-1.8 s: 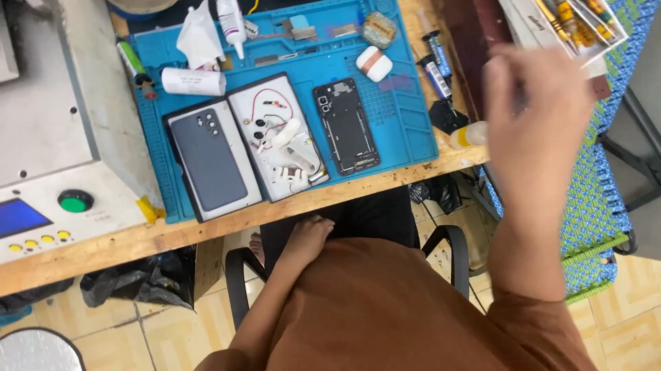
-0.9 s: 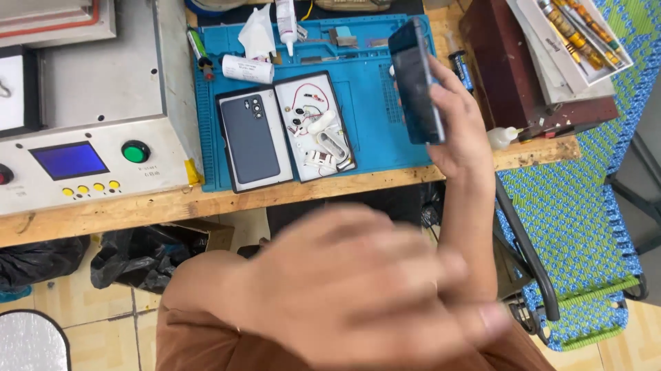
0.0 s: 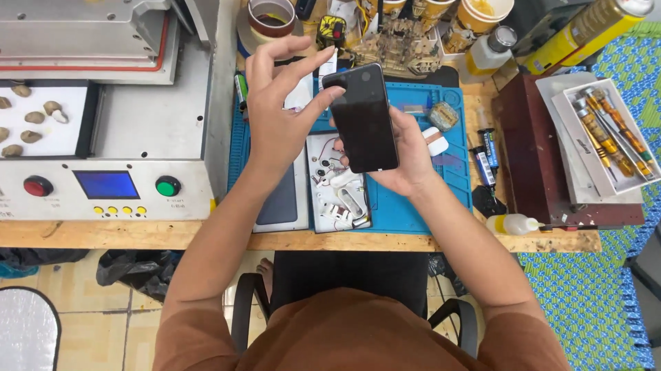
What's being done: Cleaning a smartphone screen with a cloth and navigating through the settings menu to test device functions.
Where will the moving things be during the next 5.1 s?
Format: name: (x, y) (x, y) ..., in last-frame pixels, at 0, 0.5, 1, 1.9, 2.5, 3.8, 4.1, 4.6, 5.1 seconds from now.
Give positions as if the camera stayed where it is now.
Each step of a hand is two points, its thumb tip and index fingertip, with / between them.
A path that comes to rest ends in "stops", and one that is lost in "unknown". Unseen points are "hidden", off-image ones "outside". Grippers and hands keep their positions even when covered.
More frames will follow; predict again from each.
black Samsung smartphone: (362, 117) (364, 121) (363, 122) (378, 124) (364, 132) stops
left hand: (339, 84)/(330, 51) (340, 87)/(342, 70) (342, 88)/(342, 77) (330, 93)/(322, 95) (342, 96)/(330, 73) (340, 92)/(340, 87) stops
right hand: (388, 104)/(341, 108) (393, 109)/(345, 110) (392, 114)/(345, 110) (370, 150)/(367, 109) (387, 128)/(341, 125) stops

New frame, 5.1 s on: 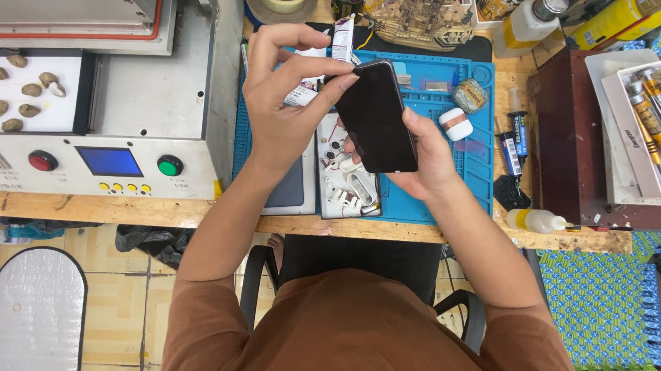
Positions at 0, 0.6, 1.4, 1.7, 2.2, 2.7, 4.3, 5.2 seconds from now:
black Samsung smartphone: (375, 116) (372, 113) (371, 113) (371, 113) (375, 111) (385, 102) (449, 78) (259, 211)
clear screen protective film: hidden hidden hidden (371, 113) (375, 110) (385, 105) hidden (285, 96)
left hand: (348, 68)/(346, 64) (349, 67)/(342, 50) (341, 60)/(340, 56) (343, 63)/(341, 56) (350, 68)/(353, 69) (375, 108)/(376, 104) unknown
right hand: (403, 111)/(352, 103) (407, 106)/(352, 96) (404, 101)/(346, 96) (405, 99)/(344, 99) (409, 95)/(350, 96) (425, 91)/(370, 90) (502, 65)/(418, 48) (353, 168)/(304, 216)

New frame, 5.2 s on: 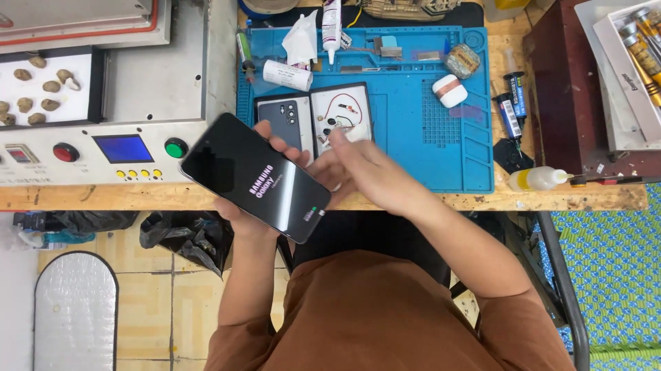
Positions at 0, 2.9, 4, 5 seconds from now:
black Samsung smartphone: (256, 177) (376, 249) (377, 247) (364, 241)
small white cleaning cloth: (301, 39) hidden (423, 202) (402, 220)
left hand: (213, 210)/(264, 125) (332, 239)/(358, 197) (344, 232)/(368, 197) (325, 213)/(346, 183)
right hand: (339, 126)/(300, 181) outside (454, 244)/(433, 216) (432, 250)/(408, 229)

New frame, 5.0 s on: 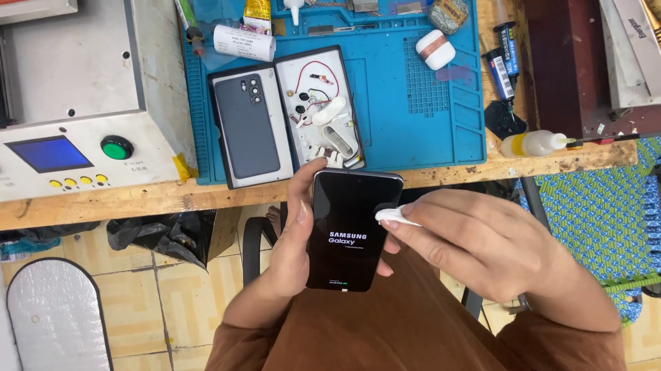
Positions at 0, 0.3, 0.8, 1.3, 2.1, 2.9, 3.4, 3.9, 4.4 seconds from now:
black Samsung smartphone: (349, 231) (347, 216) (343, 189) (341, 169) (334, 168) (322, 162) (322, 164) (328, 165) (318, 164)
small white cleaning cloth: (393, 215) (382, 212) (407, 215) (373, 238) (368, 233) (347, 227) (355, 226) (349, 228) (359, 226)
left hand: (302, 207)/(323, 166) (297, 187)/(325, 145) (299, 164)/(322, 109) (297, 145)/(319, 98) (289, 142)/(305, 101) (274, 140)/(296, 100) (273, 145)/(296, 102) (280, 143)/(301, 103) (270, 147)/(291, 103)
right hand: (428, 240)/(399, 219) (413, 235)/(385, 217) (404, 227)/(418, 216) (385, 249)/(371, 250) (377, 243)/(363, 245) (360, 246)/(347, 239) (369, 244)/(354, 239) (364, 251)/(349, 240) (371, 241)/(359, 237)

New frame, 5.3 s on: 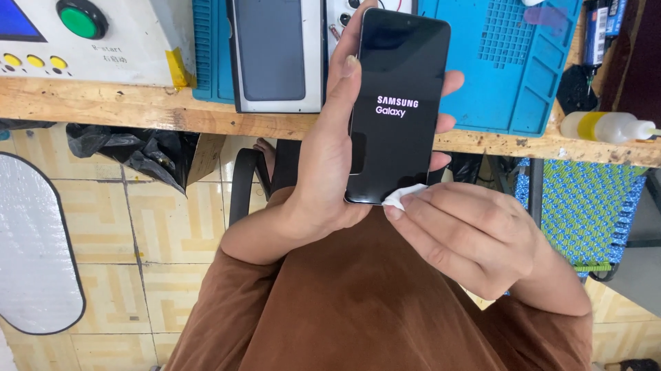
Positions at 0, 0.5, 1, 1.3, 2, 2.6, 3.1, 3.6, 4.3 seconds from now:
black Samsung smartphone: (397, 107) (393, 106) (415, 109) (415, 105) (408, 108) (409, 106) (406, 100) (402, 103) (410, 105)
small white cleaning cloth: (403, 196) (401, 195) (372, 246) (413, 212) (411, 212) (396, 206) (397, 199) (434, 204) (404, 205)
left hand: (349, 66)/(372, 12) (347, 65)/(370, 13) (360, 61)/outside (360, 56)/outside (348, 64)/outside (353, 57)/outside (356, 58)/(378, 5) (350, 56)/(370, 2) (359, 60)/(387, 4)
right hand: (414, 221)/(398, 211) (414, 213)/(400, 207) (413, 261)/(396, 260) (433, 214)/(414, 214) (426, 213)/(409, 223) (411, 214)/(397, 213) (415, 215)/(399, 206) (444, 206)/(436, 207) (420, 218)/(405, 211)

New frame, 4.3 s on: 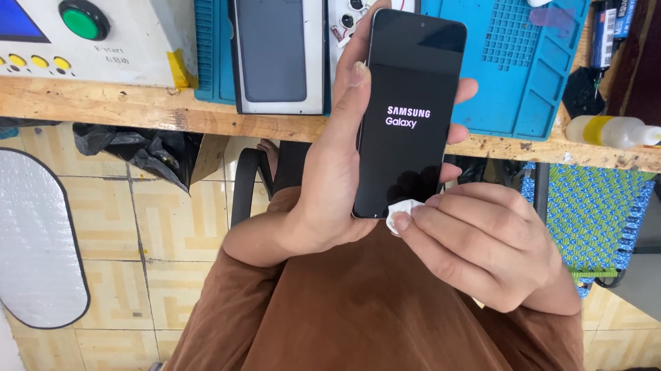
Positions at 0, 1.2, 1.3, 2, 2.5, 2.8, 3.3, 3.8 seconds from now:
black Samsung smartphone: (409, 114) (404, 109) (398, 108) (398, 114) (395, 111) (398, 114) (397, 113) (402, 108)
small white cleaning cloth: (402, 214) (405, 214) (410, 213) (435, 222) (425, 219) (430, 220) (423, 219) (416, 240)
left hand: (357, 71)/(388, 14) (343, 70)/(374, 6) (340, 68)/(371, 9) (338, 73)/(365, 7) (331, 77)/(361, 9) (333, 77)/(364, 8) (332, 74)/(357, 2) (337, 75)/(365, 1)
right hand: (418, 228)/(403, 220) (415, 223)/(408, 223) (421, 217)/(412, 221) (419, 212)/(423, 226) (416, 214)/(409, 220) (414, 221)/(417, 217) (423, 215)/(410, 220) (433, 250)/(424, 238)

